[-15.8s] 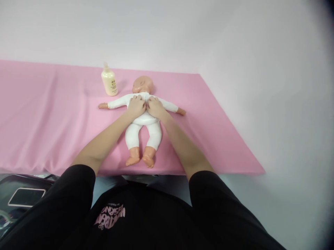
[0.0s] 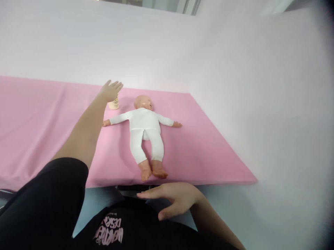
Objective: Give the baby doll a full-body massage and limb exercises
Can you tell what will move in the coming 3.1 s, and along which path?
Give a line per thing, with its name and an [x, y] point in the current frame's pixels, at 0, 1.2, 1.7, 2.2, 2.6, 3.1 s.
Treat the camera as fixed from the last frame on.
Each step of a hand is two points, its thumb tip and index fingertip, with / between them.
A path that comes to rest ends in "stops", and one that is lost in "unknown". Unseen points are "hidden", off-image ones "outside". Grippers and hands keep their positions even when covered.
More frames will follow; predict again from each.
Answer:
left hand: [123, 92]/[122, 83] [147, 105]/[147, 98] [140, 102]/[138, 96] stops
right hand: [164, 228]/[138, 195] [149, 96]/[146, 96] [148, 96]/[142, 96] [145, 100]/[145, 97] [149, 98]/[145, 95] unknown

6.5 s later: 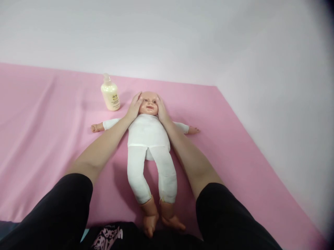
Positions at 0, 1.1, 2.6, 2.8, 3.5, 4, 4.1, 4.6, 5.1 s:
left hand: [143, 96]/[142, 92] [149, 104]/[141, 93] [139, 98]/[139, 95] [138, 97]/[138, 96] [141, 99]/[140, 95] [145, 103]/[138, 94] [148, 107]/[139, 94] [146, 103]/[141, 94] [137, 99]/[140, 95]
right hand: [156, 96]/[152, 93] [153, 103]/[156, 97] [158, 101]/[155, 99] stops

